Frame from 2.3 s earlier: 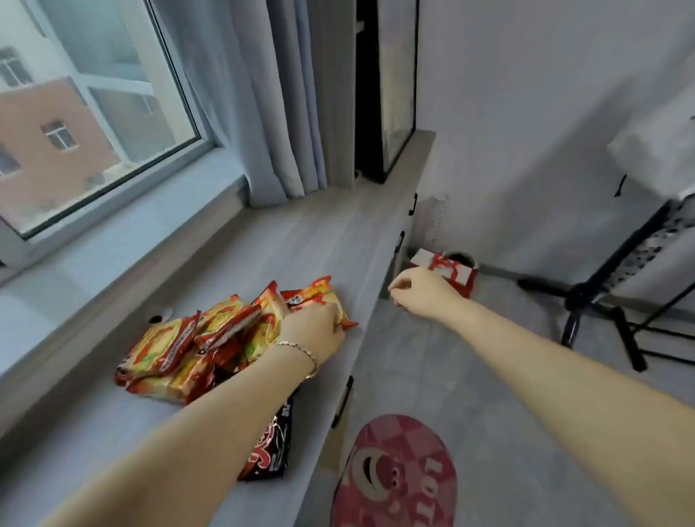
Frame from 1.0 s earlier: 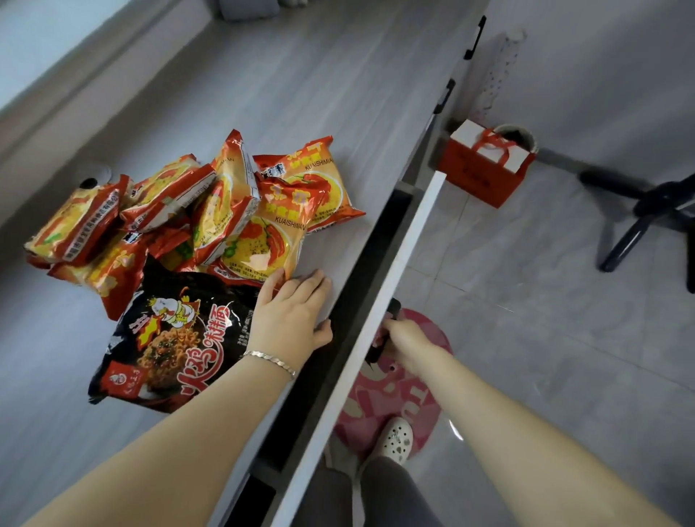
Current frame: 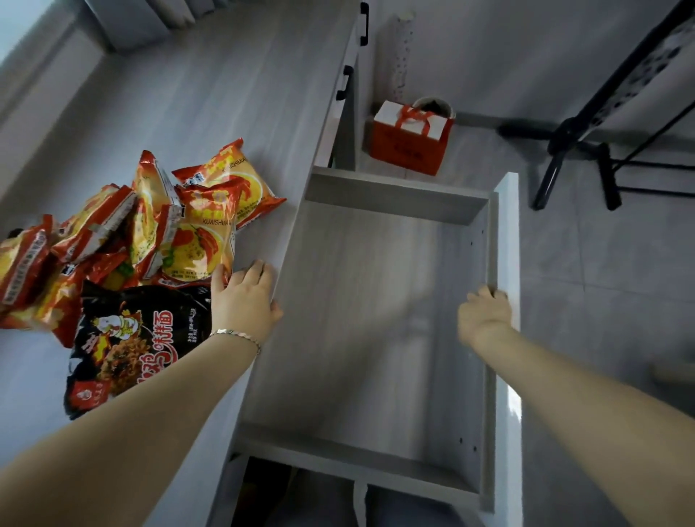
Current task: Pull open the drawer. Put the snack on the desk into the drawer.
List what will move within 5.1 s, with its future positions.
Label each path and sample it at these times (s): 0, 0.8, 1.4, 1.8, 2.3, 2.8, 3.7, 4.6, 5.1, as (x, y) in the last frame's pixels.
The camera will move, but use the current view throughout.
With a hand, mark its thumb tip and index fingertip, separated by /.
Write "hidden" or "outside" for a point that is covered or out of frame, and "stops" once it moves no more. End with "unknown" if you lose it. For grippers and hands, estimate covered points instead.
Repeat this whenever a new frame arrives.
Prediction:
gray wooden drawer with white front: (380, 331) (397, 320) stops
black noodle packet: (136, 346) (138, 354) (307, 290) (360, 302) (337, 309) stops
orange-yellow noodle packet: (201, 234) (193, 230) (398, 255) (435, 294) (423, 305) stops
orange-yellow noodle packet: (154, 217) (154, 217) (154, 217) (154, 217) (154, 217) (174, 214) (369, 268) (357, 259) (357, 259)
orange-yellow noodle packet: (233, 185) (233, 185) (233, 185) (233, 185) (233, 185) (227, 183) (430, 266) (344, 253) (344, 253)
orange-yellow noodle packet: (96, 221) (96, 221) (96, 221) (96, 221) (96, 221) (96, 221) (96, 221) (94, 219) (154, 200)
orange-yellow noodle packet: (60, 293) (60, 293) (60, 293) (60, 293) (60, 293) (60, 293) (60, 293) (56, 287) (29, 275)
left hand: (271, 301)/(265, 265) (187, 347)/(159, 277) (315, 266)/(268, 257) (352, 288)/(318, 298) (275, 238)/(276, 221) (186, 252)/(189, 227) (349, 290)/(374, 266) (112, 289)/(80, 264) (62, 262)/(54, 259)
right hand: (466, 325)/(466, 304) (182, 248)/(222, 253) (390, 270)/(408, 264) (426, 312)/(447, 314) (340, 244)/(350, 221) (244, 187)/(260, 189) (446, 281)/(446, 276) (78, 223)/(122, 250) (170, 191)/(146, 193)

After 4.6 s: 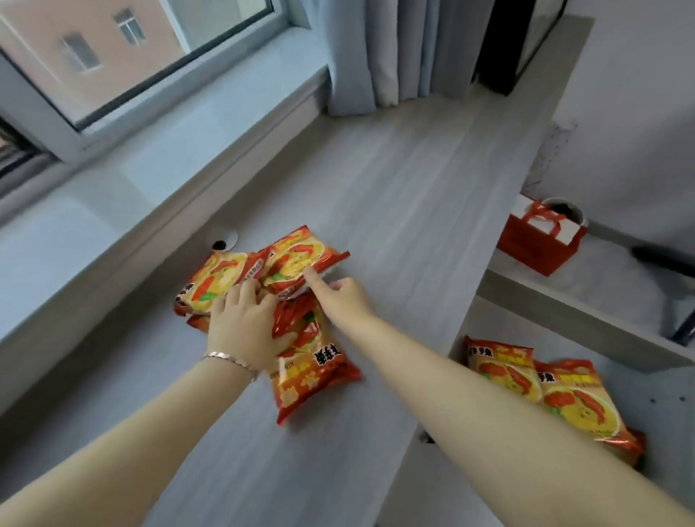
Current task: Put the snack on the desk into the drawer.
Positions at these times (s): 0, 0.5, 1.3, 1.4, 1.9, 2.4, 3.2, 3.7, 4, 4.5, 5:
orange-yellow noodle packet: (299, 261) (358, 263) (604, 410) (608, 410) (621, 399) stops
orange-yellow noodle packet: (255, 313) (267, 310) (564, 412) (583, 433) (585, 489) stops
orange-yellow noodle packet: (215, 280) (215, 280) (215, 280) (215, 280) (215, 280) (227, 286) (468, 367) (550, 436) (520, 498) (417, 493) (412, 501)
orange-yellow noodle packet: (309, 359) (309, 359) (309, 359) (309, 359) (309, 359) (315, 354) (605, 416) (641, 436) stops
left hand: (297, 330)/(275, 297) (287, 302)/(281, 298) (547, 417)/(544, 394) (580, 436)/(557, 416) (511, 418)/(500, 409) (255, 325)/(220, 286) (450, 379)/(431, 382) (562, 506)/(548, 495) (513, 455)/(479, 421) (407, 457)/(377, 441) (444, 514)/(424, 463)
right hand: (302, 269)/(313, 296) (389, 265)/(374, 264) (586, 448)/(575, 448) (592, 442)/(576, 439) (574, 401)/(555, 389) (272, 392)/(322, 318) (552, 420)/(613, 397) (540, 427)/(532, 408) (511, 499)/(505, 443) (446, 488)/(444, 475) (480, 496)/(467, 475)

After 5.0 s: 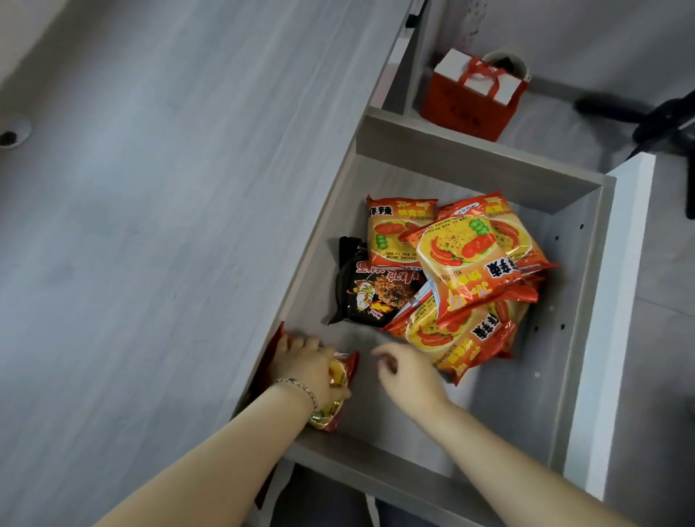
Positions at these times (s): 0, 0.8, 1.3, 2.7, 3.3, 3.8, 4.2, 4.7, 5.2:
orange-yellow noodle packet: (495, 312) (495, 312) (495, 312) (495, 312) (495, 312) (495, 312) (495, 312) (491, 304) (479, 332)
orange-yellow noodle packet: (454, 329) (408, 355) (332, 371) (321, 383) (316, 382) (316, 382) (317, 380) (316, 382) (333, 395)
orange-yellow noodle packet: (465, 258) (465, 258) (465, 258) (464, 245) (413, 335) (435, 398) (395, 421) (405, 418) (405, 418)
left hand: (346, 385)/(331, 344) (398, 343)/(369, 336) (326, 368)/(332, 343) (364, 321)/(356, 306) (405, 328)/(387, 308) (358, 349)/(354, 313) (344, 369)/(335, 340) (345, 372)/(335, 339) (406, 283)/(394, 322)
right hand: (379, 361)/(369, 346) (393, 346)/(411, 325) (363, 354)/(363, 336) (470, 242)/(517, 257) (420, 314)/(454, 255) (432, 362)/(425, 360) (381, 378)/(378, 372) (478, 337)/(478, 324) (462, 334)/(459, 335)

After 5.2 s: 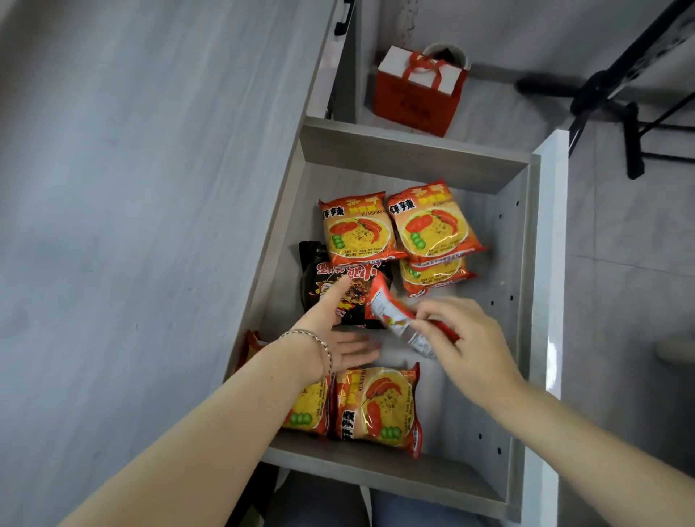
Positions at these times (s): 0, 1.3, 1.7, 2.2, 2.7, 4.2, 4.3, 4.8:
black noodle packet: (342, 287) (342, 287) (344, 289) (362, 272) (363, 242) stops
orange-yellow noodle packet: (407, 317) (380, 416) (379, 408) stops
orange-yellow noodle packet: (358, 229) (358, 229) (358, 231) (374, 212) (331, 294) (315, 327) hidden hidden
orange-yellow noodle packet: (432, 223) (432, 223) (432, 223) (432, 223) (432, 223) (328, 272) (298, 290) (303, 311)
left hand: (360, 280)/(358, 318) (310, 359)/(306, 347) (333, 295)/(311, 274) (343, 288)/(328, 270) (295, 269)/(283, 246) (285, 304)/(263, 268) (283, 303)/(266, 267) (309, 324)/(300, 291)
right hand: (411, 320)/(410, 321) (346, 376)/(353, 363) (370, 237)/(377, 250) (399, 216)/(399, 208) (357, 287)/(348, 288) (344, 319)/(337, 250) (310, 340)/(304, 269) (330, 309)/(342, 310)

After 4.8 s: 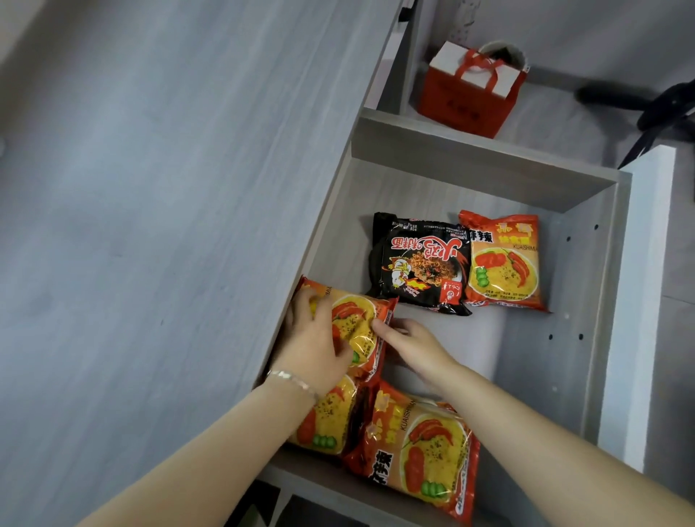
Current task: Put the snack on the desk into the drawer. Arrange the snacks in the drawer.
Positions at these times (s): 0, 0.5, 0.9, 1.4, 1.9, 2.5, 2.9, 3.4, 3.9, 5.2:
black noodle packet: (421, 263) (421, 263) (421, 263) (421, 263) (421, 263) (421, 263) (421, 263) (412, 248) (413, 221) (354, 243)
orange-yellow noodle packet: (504, 261) (504, 261) (504, 261) (495, 253) (506, 258) (417, 347) (418, 353) (427, 357) stops
left hand: (343, 337)/(336, 299) (352, 389)/(336, 368) (338, 334)/(332, 325) (368, 339)/(351, 284) (367, 334)/(352, 284) (370, 339)/(353, 285) (373, 341)/(355, 279) (371, 276)/(355, 267) (387, 227)/(366, 241) (320, 207)/(332, 163)
right hand: (367, 322)/(376, 324) (343, 344)/(368, 308) (334, 356)/(355, 308) (470, 279)/(513, 252) (486, 275)/(521, 266) (408, 362)/(416, 306) (391, 365)/(407, 308) (444, 255)/(440, 268) (446, 246)/(438, 258) (372, 266)/(381, 263)

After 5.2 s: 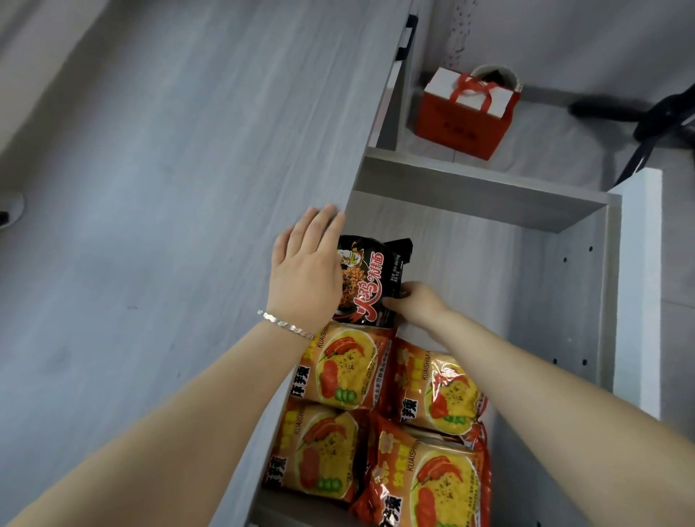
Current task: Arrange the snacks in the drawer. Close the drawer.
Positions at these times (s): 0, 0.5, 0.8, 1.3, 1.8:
gray wooden drawer with white front: (456, 353) (456, 353) (454, 379) (377, 359) (321, 321)
black noodle packet: (364, 280) (387, 279) (387, 279) hidden hidden
left hand: (329, 248)/(339, 205) (400, 293)/(411, 241) (391, 313)/(395, 289) (291, 320)/(290, 278) (288, 318)/(287, 275)
right hand: (382, 299)/(390, 294) (592, 316)/(590, 293) (622, 379)/(628, 379) (486, 340)/(489, 323) (334, 315)/(313, 284)

